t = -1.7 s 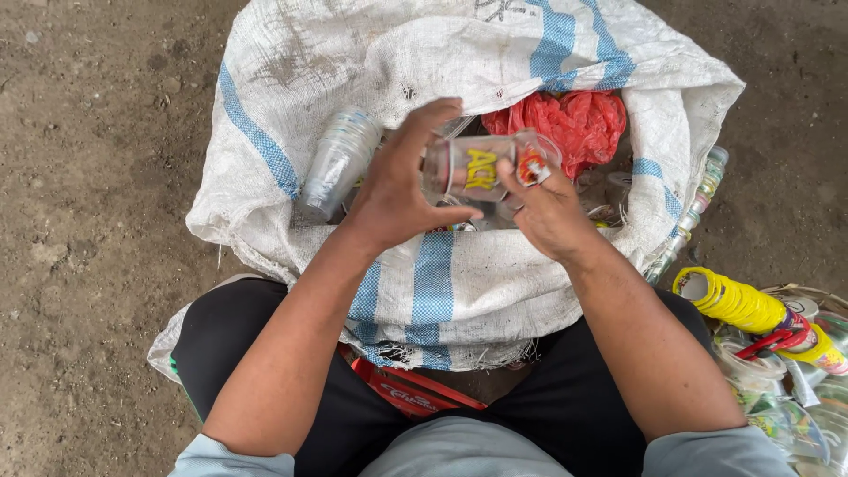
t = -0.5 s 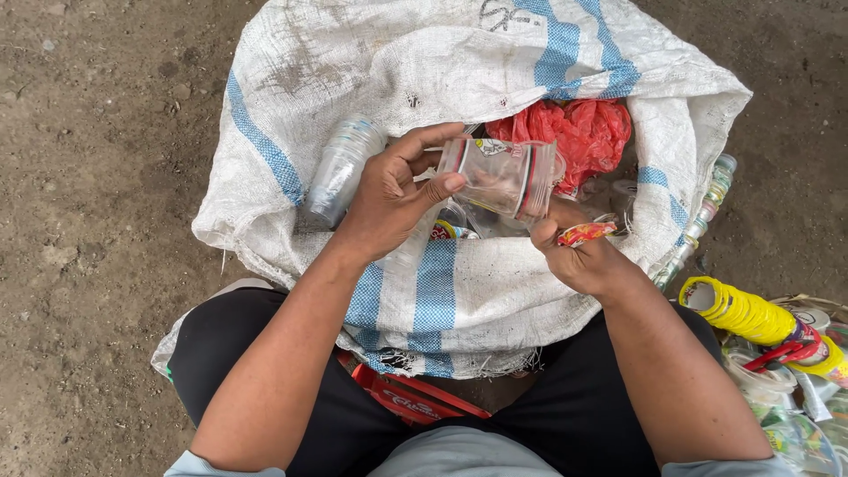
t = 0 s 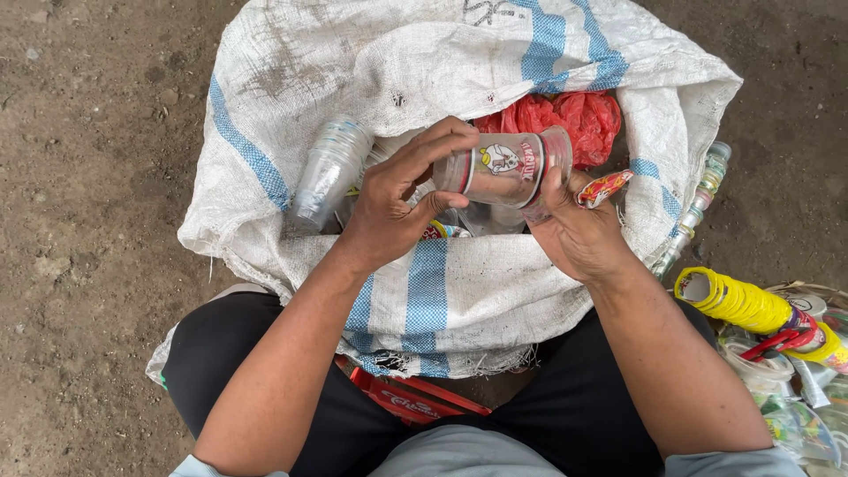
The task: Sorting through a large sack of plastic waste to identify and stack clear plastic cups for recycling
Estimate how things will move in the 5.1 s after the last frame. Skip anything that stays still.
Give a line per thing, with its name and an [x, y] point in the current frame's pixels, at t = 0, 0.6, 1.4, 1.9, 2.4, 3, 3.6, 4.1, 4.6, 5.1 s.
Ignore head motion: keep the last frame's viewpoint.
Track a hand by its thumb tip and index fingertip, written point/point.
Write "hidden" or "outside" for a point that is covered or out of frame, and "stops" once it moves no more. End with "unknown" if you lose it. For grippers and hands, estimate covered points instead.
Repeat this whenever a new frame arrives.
printed plastic cups with red stripes: [504, 168] [463, 193] [449, 185] [455, 175] [402, 137] [398, 131] [384, 124] [391, 119] [416, 119] [416, 119]
red and orange wrapper scraps: [603, 188] [525, 248] [529, 237] [571, 192] [547, 180] [453, 220] [537, 177] [577, 148] [571, 150] [517, 236]
large clear plastic cup: hidden hidden hidden hidden hidden hidden [489, 196] [499, 170] [492, 166] [482, 191]
cloudy clear plastic cup: hidden hidden hidden hidden [404, 234] [411, 227] [369, 207] stops
left hand: [473, 198]/[474, 137] [477, 223]/[472, 162] [467, 218]/[451, 156] [472, 212]/[453, 145] [441, 156]/[402, 126] [432, 159]/[376, 104] [429, 156]/[365, 95] [431, 152]/[364, 86] [496, 226]/[428, 96] [519, 230]/[493, 130]
right hand: [556, 171]/[520, 153] [486, 217]/[486, 226] [493, 202]/[483, 197] [524, 177]/[534, 149] [523, 180]/[529, 152] [474, 228]/[451, 203] [530, 199]/[512, 175] [553, 157]/[554, 134] [543, 145]/[546, 135] [484, 222]/[479, 199]

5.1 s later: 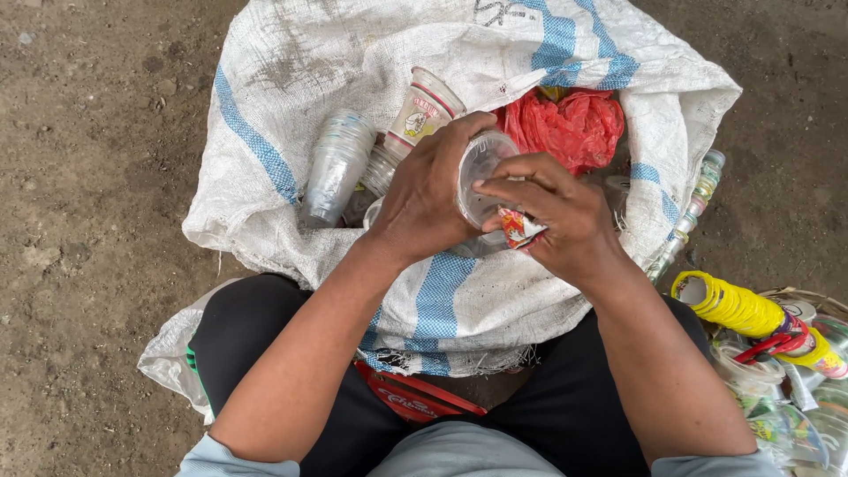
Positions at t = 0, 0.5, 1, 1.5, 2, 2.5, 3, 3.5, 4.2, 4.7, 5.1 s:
red and orange wrapper scraps: [519, 227] [518, 234] [522, 192] [495, 212] [529, 251] [531, 246] [541, 214] [532, 240] [562, 230] [521, 255] [632, 168]
large clear plastic cup: [485, 182] [478, 204] [477, 210] [487, 236] [473, 217] [449, 217] [497, 153] [481, 187] [465, 193] [459, 201] [462, 208]
left hand: [520, 221]/[498, 121] [509, 250]/[497, 171] [485, 258]/[485, 168] [509, 259]/[487, 196] [496, 275]/[490, 193] [447, 251]/[509, 183] [529, 222]/[484, 113] [522, 210]/[501, 158] [474, 268]/[486, 160] [495, 246]/[479, 179] [438, 291]/[484, 185]
right hand: [486, 213]/[483, 189] [484, 241]/[490, 237] [495, 203]/[499, 191] [481, 216]/[487, 213] [495, 264]/[482, 231] [494, 250]/[511, 243] [508, 221]/[500, 194] [482, 215]/[492, 216] [516, 225]/[521, 186] [479, 251]/[495, 238] [591, 151]/[578, 165]

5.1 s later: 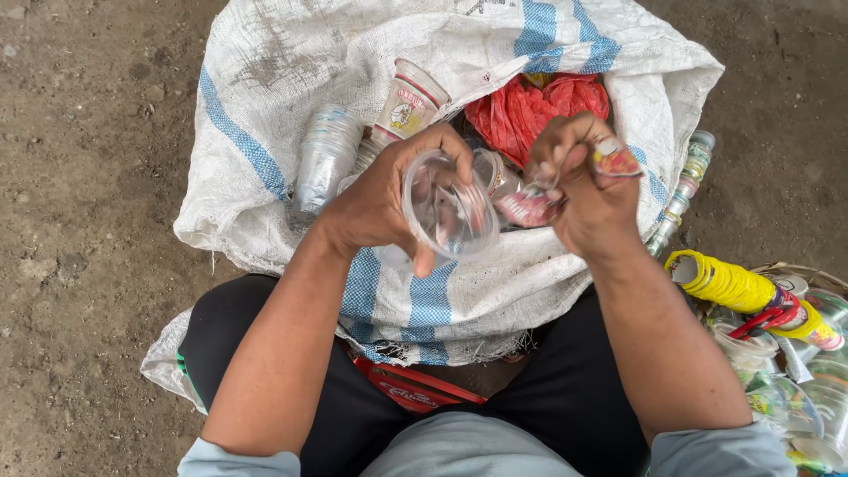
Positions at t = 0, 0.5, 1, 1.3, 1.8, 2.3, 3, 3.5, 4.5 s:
red and orange wrapper scraps: [615, 159] [520, 197] [527, 227] [512, 212] [500, 200] [529, 188] [568, 128] [503, 222] hidden
large clear plastic cup: [448, 205] [461, 206] [478, 232] [487, 231] [478, 214] [462, 201] [429, 109] [558, 111] [570, 180]
cloudy clear plastic cup: [365, 194] [365, 194] [365, 194] [365, 194] [365, 194] [365, 194] [365, 194] [365, 194] [446, 184]
left hand: [427, 288]/[470, 182] [459, 274]/[486, 147] [485, 261]/[491, 192] [482, 282]/[501, 183] [479, 266]/[485, 160] [459, 249]/[469, 160] [419, 132]/[411, 102] [478, 170]/[476, 95] [428, 202]/[425, 158]
right hand: [573, 144]/[562, 158] [496, 207]/[507, 201] [496, 218]/[498, 177] [500, 164]/[521, 183] [484, 168]/[520, 189] [488, 192]/[503, 208] [536, 124]/[533, 139] [480, 193]/[484, 154] [607, 194]/[599, 156]

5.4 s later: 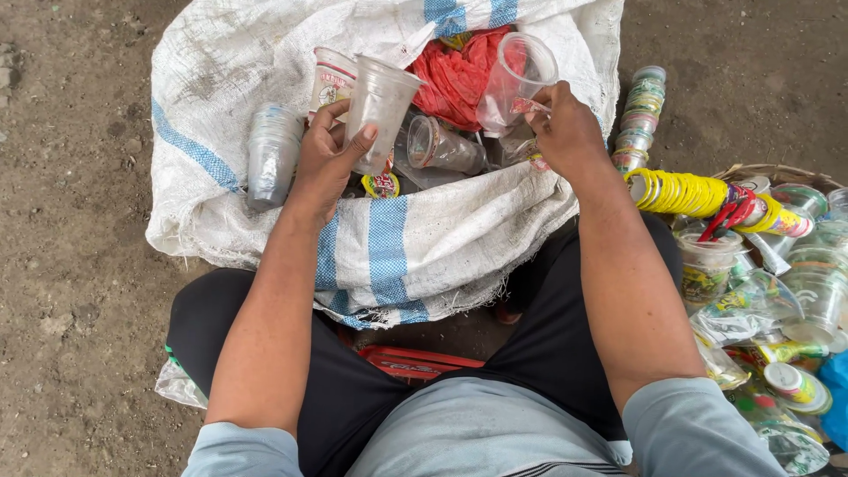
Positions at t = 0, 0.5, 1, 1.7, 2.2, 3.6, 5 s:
printed plastic cups with red stripes: [334, 82] [334, 82] [334, 82] [334, 82] [334, 82] [460, 64] [438, 61]
red and orange wrapper scraps: [534, 109] [551, 87] [387, 147] [383, 123] [161, 290] hidden hidden
large clear plastic cup: [514, 82] [507, 103] [491, 146] stops
cloudy clear plastic cup: [378, 113] [383, 139] [372, 155] [372, 155] [372, 155] [372, 155] [376, 176]
clear plastic cup with lid remnants: [444, 146] [444, 146] [444, 146] [444, 146] [444, 146] [444, 146] [452, 122]
left hand: [375, 134]/[357, 105] [384, 165]/[339, 112] [366, 126]/[408, 133] [384, 121]/[386, 95] [156, 286]/[149, 276] [287, 181]/[249, 131] [385, 178]/[377, 134]
right hand: [534, 117]/[542, 106] [548, 96]/[560, 89] [395, 137]/[389, 134] [373, 147]/[366, 78] [386, 132]/[362, 78] [506, 60]/[497, 25] [478, 120]/[475, 103]

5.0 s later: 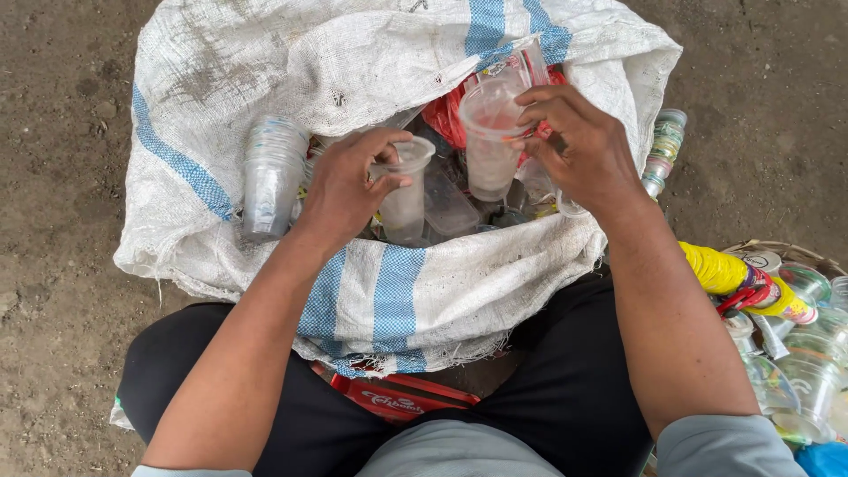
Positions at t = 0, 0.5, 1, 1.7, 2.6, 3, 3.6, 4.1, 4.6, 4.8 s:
cloudy clear plastic cup: [401, 186] [393, 142] [400, 151] [397, 179] [399, 154] [403, 165] [413, 176] [401, 171] [415, 199] [418, 190]
clear plastic cup with lid remnants: [493, 139] [499, 68] [481, 73] [453, 106] [442, 104] [431, 130] [442, 160] [427, 139] [435, 152] [439, 140]
left hand: [409, 187]/[409, 138] [384, 150]/[377, 142] [404, 187]/[395, 172] [411, 164]/[398, 138] [431, 201]/[402, 111] [432, 194]/[399, 129] [411, 175]/[418, 117] [452, 202]/[412, 93] [461, 206]/[429, 119] [460, 195]/[421, 107]
right hand: [522, 141]/[524, 124] [527, 90]/[550, 86] [506, 107]/[534, 96] [483, 134]/[493, 128] [471, 138]/[447, 136] [420, 196]/[432, 165] [416, 216]/[441, 223] [464, 161]/[458, 132] [475, 157]/[468, 150] [468, 164]/[468, 148]

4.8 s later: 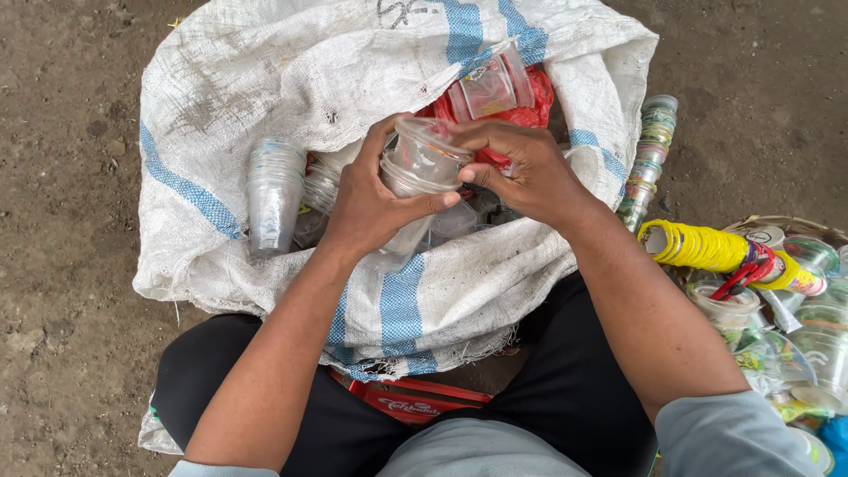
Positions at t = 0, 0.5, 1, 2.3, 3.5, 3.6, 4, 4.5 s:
cloudy clear plastic cup: [413, 199] [475, 152] [670, 113] [632, 80] [605, 88] [592, 87] [541, 111] [518, 121]
clear plastic cup with lid remnants: [429, 150] [456, 85] [740, 24] [710, 8] [700, 7] [685, 13] [586, 66] [593, 92]
left hand: [454, 200]/[410, 121] [436, 170]/[385, 88] [435, 177]/[432, 125] [620, 139]/[582, 84] [572, 157]/[557, 92] [553, 162]/[540, 93] [571, 168]/[523, 68] [556, 152]/[526, 85]
right hand: [459, 169]/[457, 155] [469, 179]/[509, 66] [693, 127]/[695, 53] [658, 114]/[619, 57] [634, 116]/[651, 55] [641, 113]/[691, 48] [612, 98]/[612, 84] [624, 103]/[616, 110]

